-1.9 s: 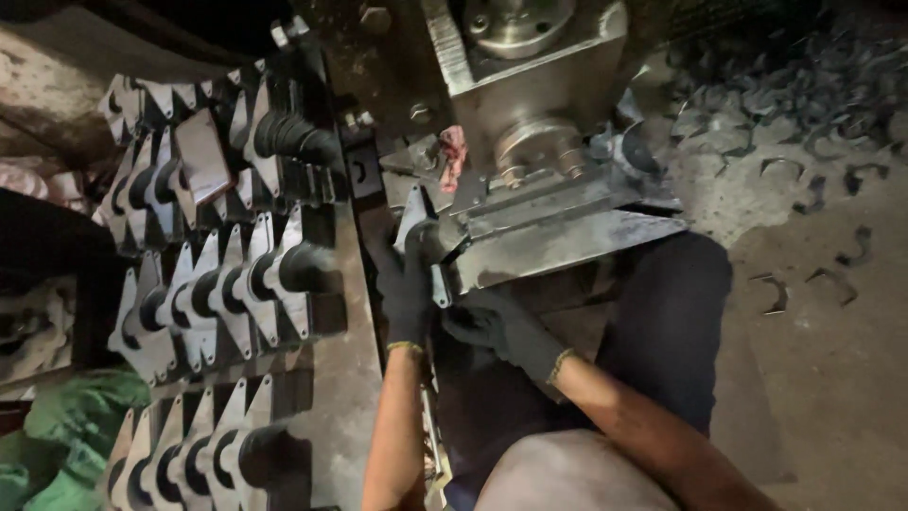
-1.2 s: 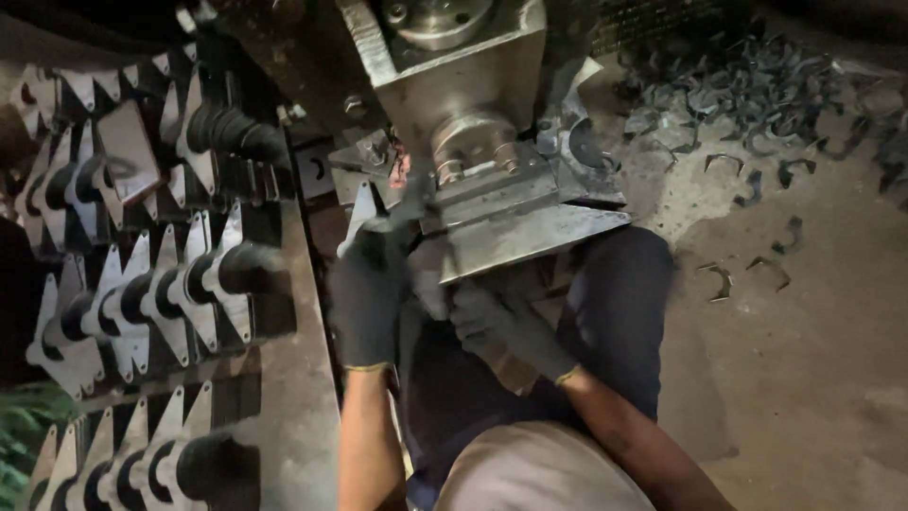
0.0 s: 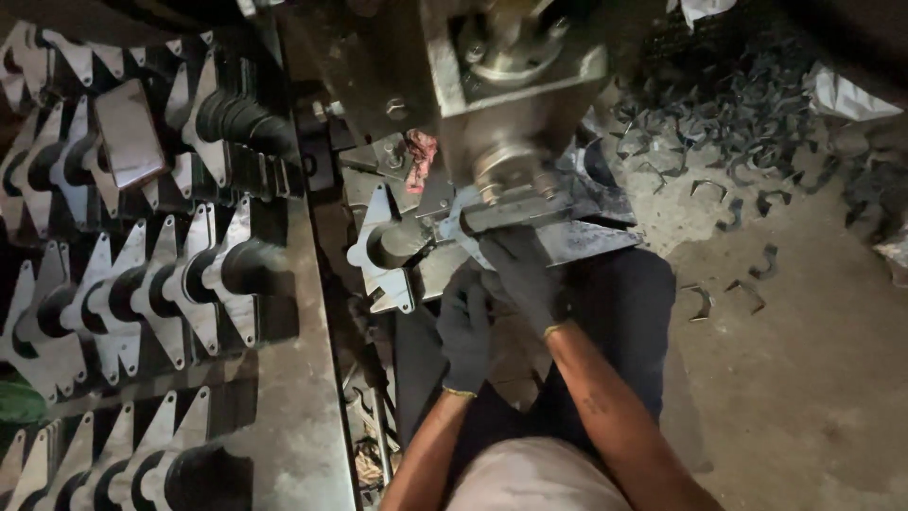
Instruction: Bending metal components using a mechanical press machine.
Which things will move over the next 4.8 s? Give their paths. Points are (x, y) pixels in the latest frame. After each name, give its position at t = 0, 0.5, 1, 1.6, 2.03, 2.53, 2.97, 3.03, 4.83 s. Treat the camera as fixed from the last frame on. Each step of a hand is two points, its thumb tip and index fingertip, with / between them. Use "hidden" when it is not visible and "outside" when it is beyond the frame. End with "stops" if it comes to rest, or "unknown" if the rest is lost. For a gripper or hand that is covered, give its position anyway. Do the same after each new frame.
flat winged metal bracket: (457, 227) (498, 236) (489, 219) (508, 211) (512, 207) (473, 210) (484, 192) (487, 195) (464, 209)
left hand: (476, 291)/(469, 273) (491, 247)/(466, 207) (472, 265)/(477, 248) (479, 266)/(480, 259) (480, 273)/(482, 249) (518, 225)/(514, 190) (454, 232)/(445, 219) (454, 233)/(446, 220) unknown
right hand: (484, 246)/(483, 241) (530, 237)/(507, 248) (506, 263)/(500, 254) (499, 250)/(489, 235) (506, 234)/(525, 192) (488, 247)/(493, 217) (520, 234)/(524, 199) (516, 227)/(522, 199) (477, 230)/(484, 200)

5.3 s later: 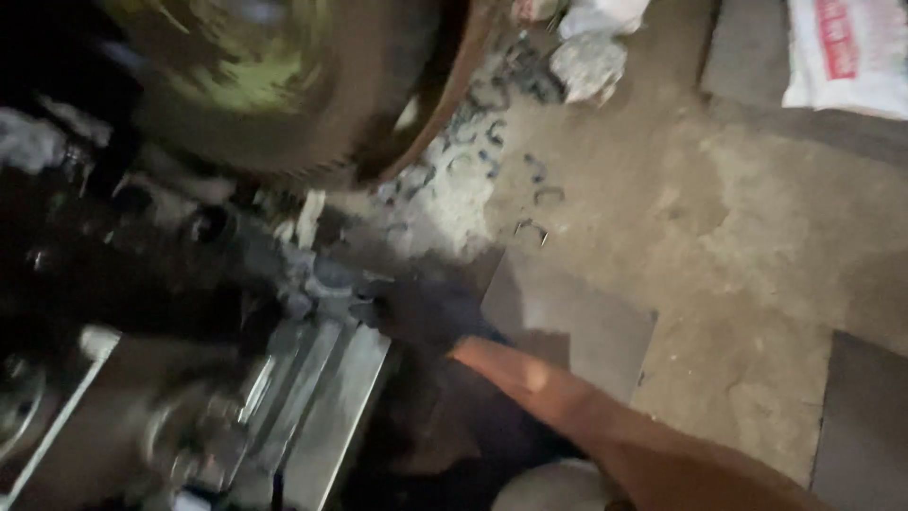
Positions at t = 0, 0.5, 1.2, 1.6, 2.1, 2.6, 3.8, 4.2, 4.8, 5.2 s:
flat winged metal bracket: hidden (259, 466) (296, 372) (294, 372) (287, 371) hidden (322, 304) (311, 312) (292, 347) (314, 337)
right hand: (371, 303)/(366, 283) (372, 423)/(357, 406) (340, 356)/(345, 364) (339, 362)/(346, 373) (302, 361)/(298, 391) (350, 335)/(336, 332) (339, 367)/(334, 372) (324, 359)/(304, 314) (346, 362)/(323, 331) (361, 339)/(346, 321)

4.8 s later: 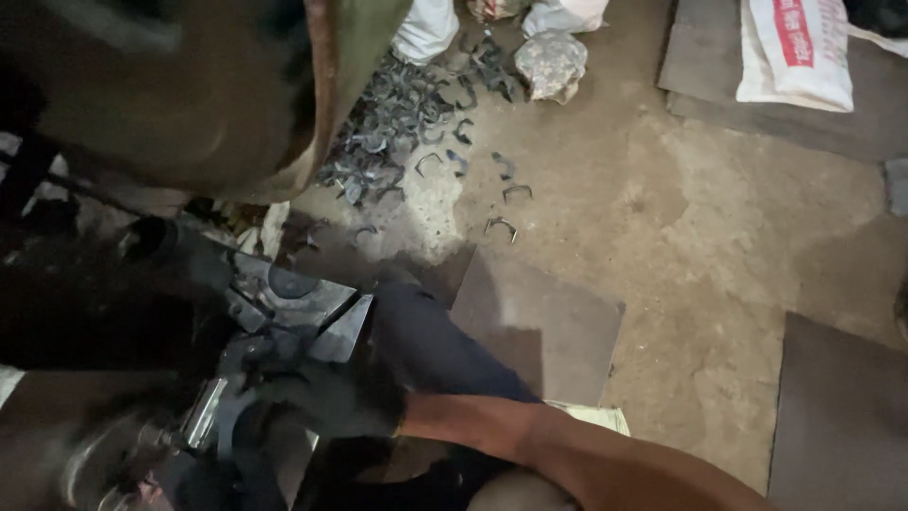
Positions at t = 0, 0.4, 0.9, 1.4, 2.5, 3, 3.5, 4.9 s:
flat winged metal bracket: (238, 402) (254, 388) (260, 382) (264, 372) (338, 235) hidden hidden hidden
flat winged metal bracket: outside outside outside outside outside outside outside (245, 437)
left hand: (247, 419)/(237, 418) (260, 431)/(241, 428) (265, 418)/(247, 419) (266, 414)/(250, 417) outside outside outside (291, 444)/(285, 430)
right hand: (285, 413)/(254, 387) (305, 383)/(286, 367) (284, 366)/(264, 356) (284, 364)/(266, 355) (349, 243)/(343, 230) (307, 456)/(308, 450) (329, 441)/(314, 438) (304, 415)/(287, 417)

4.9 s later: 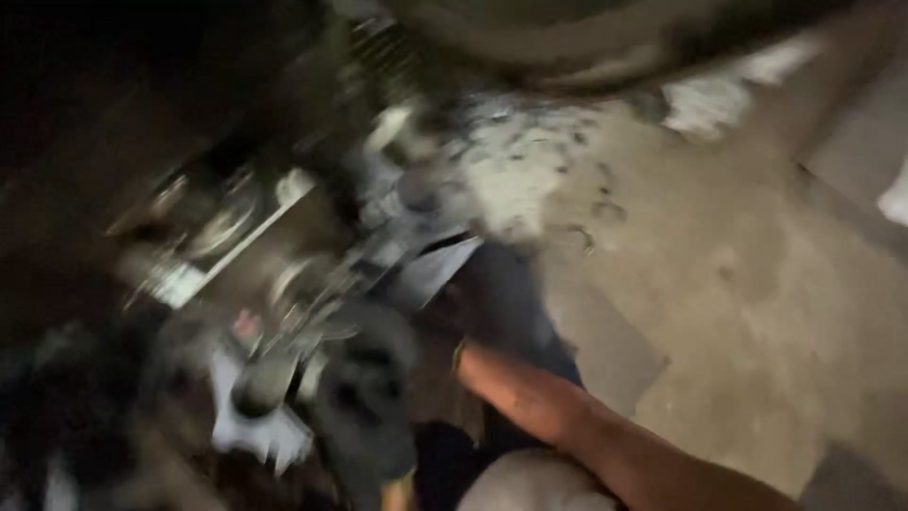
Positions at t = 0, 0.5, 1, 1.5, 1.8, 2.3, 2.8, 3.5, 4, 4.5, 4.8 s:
flat winged metal bracket: (324, 341) (329, 330) (335, 319) (367, 289) (361, 283) (362, 274) (357, 271) (339, 289) (357, 281) (360, 284) (360, 299)
right hand: (362, 348)/(344, 343) (365, 318)/(347, 306) (377, 356)/(349, 350) (377, 332)/(355, 324) (376, 314)/(354, 308) (371, 325)/(349, 315) (354, 317)/(345, 272) (380, 302)/(378, 272) (390, 284)/(379, 269) (386, 278)/(388, 266) (383, 281)/(382, 256)

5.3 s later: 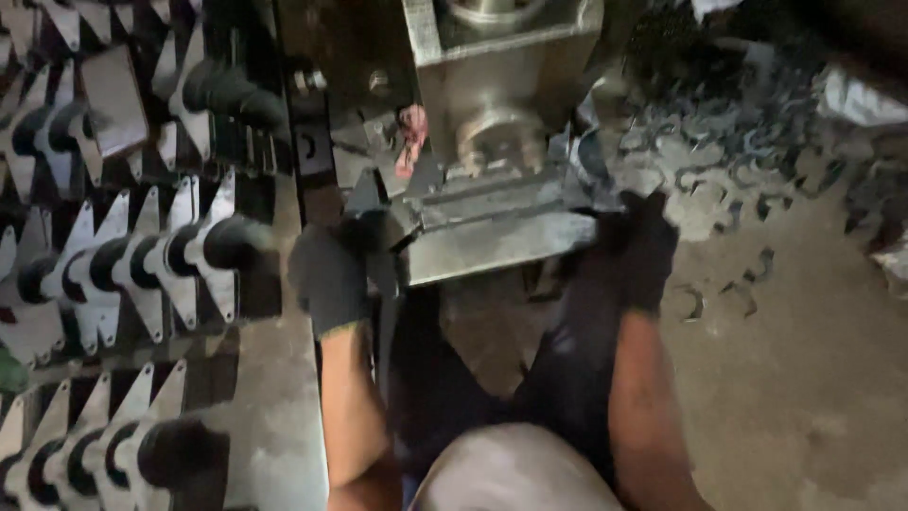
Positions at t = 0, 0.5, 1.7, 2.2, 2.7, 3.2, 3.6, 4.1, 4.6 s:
flat winged metal bracket: (362, 220) (460, 218) (493, 203) (481, 213) (528, 187) (515, 188) (543, 175) (495, 194) (509, 199)
left hand: (355, 219)/(330, 244) (450, 222)/(457, 236) (484, 233)/(464, 197) (468, 232)/(475, 224) (478, 250)/(485, 233) (485, 259)/(487, 236) (520, 192)/(549, 170) (488, 223)/(471, 202) (478, 223)/(476, 217)
right hand: (631, 200)/(616, 194) (487, 248)/(482, 248) (536, 215)/(509, 225) (507, 245)/(510, 252) (497, 232)/(493, 221) (487, 214)/(503, 187) (546, 214)/(558, 188) (531, 215)/(535, 194) (536, 212)/(539, 189)

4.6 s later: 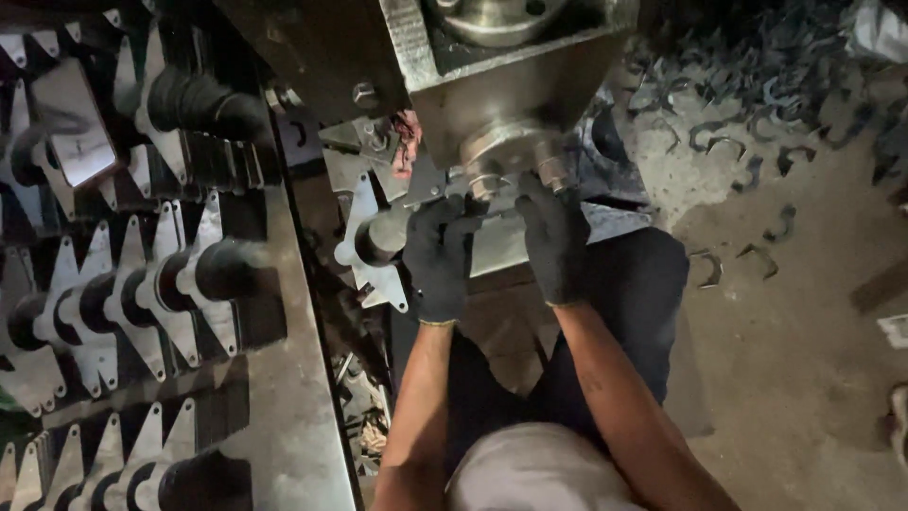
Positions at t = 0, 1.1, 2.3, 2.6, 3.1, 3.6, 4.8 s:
flat winged metal bracket: (494, 192) (473, 201) hidden hidden hidden hidden hidden
flat winged metal bracket: (350, 250) (356, 227) (436, 216) (433, 209) (499, 206) (521, 194) (539, 163)
left hand: (464, 219)/(461, 214) (358, 240)/(294, 212) (443, 256)/(429, 234) (444, 255)/(424, 231) (483, 224)/(471, 197) (473, 252)/(467, 233) (514, 192)/(523, 161)
right hand: (524, 203)/(524, 180) (508, 206)/(512, 193) (473, 238)/(462, 233) (488, 245)/(479, 244) (540, 207)/(516, 194) (492, 232)/(484, 222) (530, 214)/(541, 185)

